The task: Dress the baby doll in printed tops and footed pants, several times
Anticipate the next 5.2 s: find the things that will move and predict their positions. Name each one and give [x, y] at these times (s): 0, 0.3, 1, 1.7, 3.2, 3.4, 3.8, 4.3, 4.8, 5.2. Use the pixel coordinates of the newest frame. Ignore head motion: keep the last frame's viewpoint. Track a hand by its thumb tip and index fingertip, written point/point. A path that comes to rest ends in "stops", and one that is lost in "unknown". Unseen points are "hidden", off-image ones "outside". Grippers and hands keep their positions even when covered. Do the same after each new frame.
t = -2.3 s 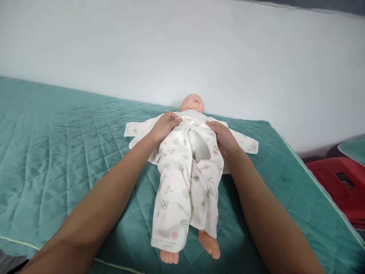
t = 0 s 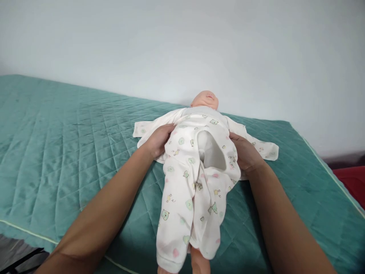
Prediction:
right hand: [219, 139]/[214, 132] [219, 140]/[215, 135] [215, 144]/[213, 137] [215, 138]/[213, 136] [218, 140]/[221, 142] [218, 136]/[219, 140] [225, 134]/[223, 133] [225, 122]/[223, 123] [216, 128]/[219, 132] [214, 118]/[217, 124]

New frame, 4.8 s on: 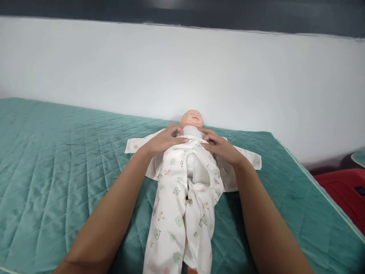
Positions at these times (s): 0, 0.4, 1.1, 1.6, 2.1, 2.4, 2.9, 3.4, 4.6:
white printed baby pants: [187, 196] [186, 194] [187, 189] [185, 194] [180, 204] [180, 212] [177, 224] [180, 216] [184, 230]
left hand: [188, 139]/[183, 137] [186, 132]/[180, 132] [177, 131]/[184, 130] [158, 183]/[163, 172] [163, 267]/[161, 255] [159, 263]/[160, 253] outside outside outside/[166, 272]
right hand: [201, 144]/[205, 146] [200, 134]/[203, 139] [205, 137]/[200, 134] [211, 226]/[214, 204] [179, 260]/[179, 262] outside outside [209, 273]/[205, 255] outside

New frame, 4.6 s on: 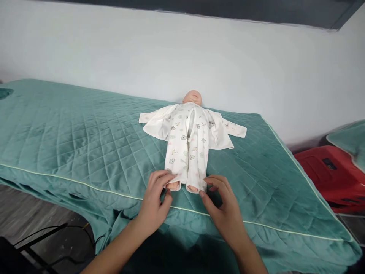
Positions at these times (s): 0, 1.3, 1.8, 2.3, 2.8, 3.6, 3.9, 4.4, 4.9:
white printed baby top: [160, 123] [160, 123] [160, 123] [160, 123] [217, 133] [218, 132] [201, 128] [193, 124] [188, 131]
left hand: [167, 188]/[177, 176] [176, 145]/[181, 141] [177, 140]/[179, 140] [169, 146]/[177, 146] [163, 136]/[167, 135] [153, 130]/[144, 127] [152, 130]/[149, 132] [185, 123]/[184, 128] [186, 92]/[183, 96]
right hand: [204, 190]/[203, 182] [203, 146]/[200, 147] [198, 149]/[195, 148] [207, 153]/[203, 156] [228, 133]/[227, 131] [231, 127]/[233, 131] [206, 118]/[210, 120] [205, 101]/[205, 106] [197, 104]/[200, 108]

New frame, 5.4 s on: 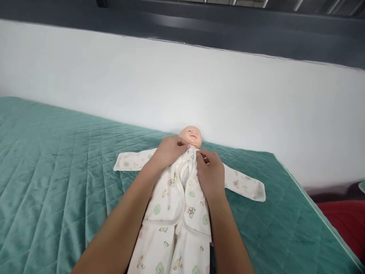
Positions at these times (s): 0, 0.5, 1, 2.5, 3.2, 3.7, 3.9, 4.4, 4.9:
left hand: [187, 146]/[188, 151] [192, 142]/[190, 147] [189, 149]/[190, 149] [185, 154]/[190, 155] [188, 151]/[191, 147] [186, 152]/[191, 147] [185, 150]/[191, 146] stops
right hand: [199, 154]/[194, 153] [196, 152]/[192, 147] [193, 154]/[191, 148] [191, 155]/[189, 150] [191, 157]/[186, 149] [191, 156]/[188, 151] [192, 155]/[188, 151] [193, 155]/[191, 154] [197, 154]/[191, 152]

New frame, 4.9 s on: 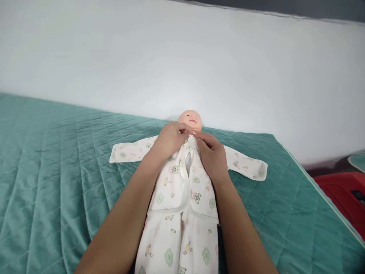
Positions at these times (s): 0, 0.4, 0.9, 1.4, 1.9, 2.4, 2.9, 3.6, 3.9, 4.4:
left hand: [186, 134]/[193, 134] [187, 131]/[191, 136] [183, 143]/[191, 133] [182, 142]/[191, 135] [187, 145]/[188, 147] [192, 145]/[192, 150] [191, 145]/[191, 149] [190, 147]/[194, 141] [185, 150]/[191, 141] [185, 148]/[185, 152]
right hand: [200, 139]/[193, 137] [194, 140]/[190, 135] [197, 145]/[191, 140] [195, 144]/[191, 138] [191, 156]/[196, 151] [196, 153]/[197, 153] [196, 149]/[195, 148] [188, 157]/[190, 144] [185, 161]/[190, 145] [185, 175]/[198, 176]

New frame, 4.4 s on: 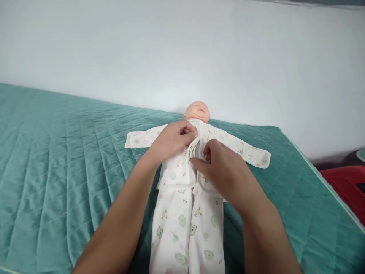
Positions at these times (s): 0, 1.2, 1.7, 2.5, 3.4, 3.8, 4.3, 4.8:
left hand: [196, 132]/[195, 137] [200, 151]/[198, 154] [198, 149]/[198, 151] [197, 152]/[199, 147] [192, 157]/[199, 148] [192, 152]/[199, 146] [187, 150]/[196, 157] [166, 138]/[174, 129]
right hand: [196, 157]/[208, 158] [204, 147]/[206, 151] [202, 148]/[203, 153] [200, 146]/[198, 146] [198, 146]/[196, 143] [204, 143]/[201, 141] [206, 142]/[203, 142] [218, 141]/[218, 131]

